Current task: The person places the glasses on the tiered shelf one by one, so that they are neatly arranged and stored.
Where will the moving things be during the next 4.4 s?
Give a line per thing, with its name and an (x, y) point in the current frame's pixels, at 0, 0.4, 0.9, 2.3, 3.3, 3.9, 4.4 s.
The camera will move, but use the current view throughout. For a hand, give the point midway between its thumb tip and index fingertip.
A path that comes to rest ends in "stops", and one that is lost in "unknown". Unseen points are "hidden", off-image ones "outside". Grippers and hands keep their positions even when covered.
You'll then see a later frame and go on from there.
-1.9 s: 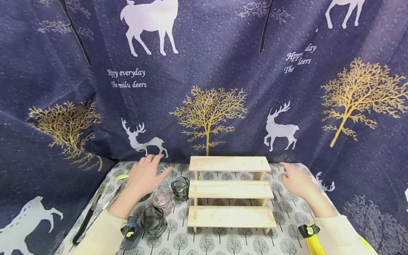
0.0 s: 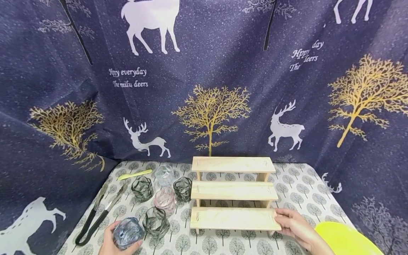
blue faceted glass: (128, 233) (129, 232) (122, 220) (223, 160) (254, 154) stops
left hand: (128, 232) (128, 231) (120, 218) (224, 158) (256, 151) (254, 151) (247, 152)

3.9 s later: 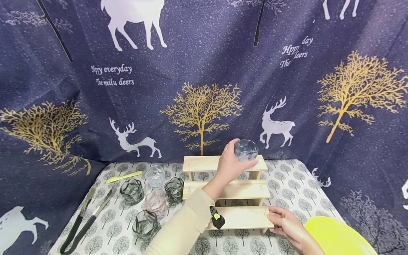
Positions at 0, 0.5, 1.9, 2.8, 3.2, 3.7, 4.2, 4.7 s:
smoky gray faceted glass: (146, 226) (146, 226) (146, 226) (146, 226) (152, 231) stops
left hand: (246, 149) (239, 151) (155, 186) (147, 199) (151, 201) (153, 198) (154, 202) (150, 200)

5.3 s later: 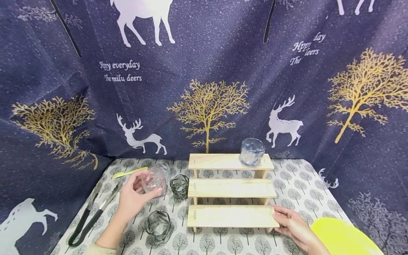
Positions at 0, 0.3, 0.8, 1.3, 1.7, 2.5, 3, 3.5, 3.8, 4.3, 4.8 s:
pink faceted glass: (154, 182) (163, 171) (191, 156) (214, 152) stops
left hand: (153, 181) (162, 171) (193, 156) (215, 150) (218, 149) (196, 154) (184, 186) (167, 218) (160, 223) (159, 224) (158, 220)

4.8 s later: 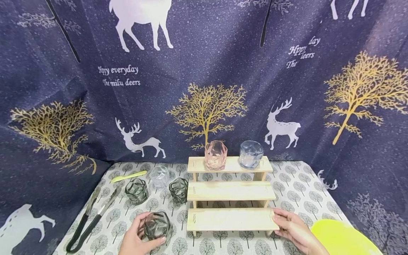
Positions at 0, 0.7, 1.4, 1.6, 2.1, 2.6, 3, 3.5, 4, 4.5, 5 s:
smoky gray faceted glass: (157, 227) (172, 214) (210, 197) (221, 193) (241, 187) (252, 184) stops
left hand: (157, 224) (173, 213) (211, 197) (221, 193) (242, 186) (253, 182) (253, 180) (244, 184) (217, 189) (180, 187) (178, 187)

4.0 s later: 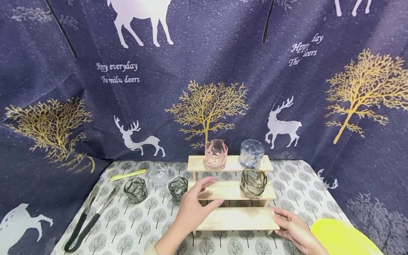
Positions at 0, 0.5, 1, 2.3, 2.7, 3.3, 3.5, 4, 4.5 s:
smoky gray faceted glass: (178, 188) (178, 188) (178, 188) (172, 188) (170, 187) (172, 185) (178, 184) (200, 185) (214, 183)
left hand: (217, 189) (179, 186) (178, 186) (171, 188) (169, 188) (171, 186) (177, 186) (200, 187) (215, 185)

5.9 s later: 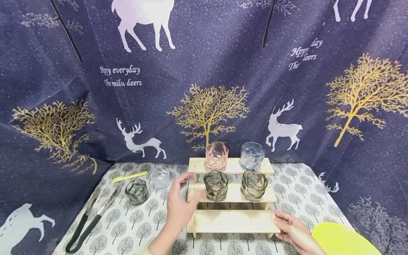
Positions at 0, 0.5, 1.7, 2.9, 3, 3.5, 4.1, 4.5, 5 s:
clear faceted glass: (160, 176) (160, 176) (160, 176) (165, 182) (166, 184) (165, 193) (177, 211) (202, 219) (235, 222)
left hand: (195, 182) (161, 169) (158, 176) (166, 184) (167, 184) (165, 194) (176, 211) (202, 222) (235, 225)

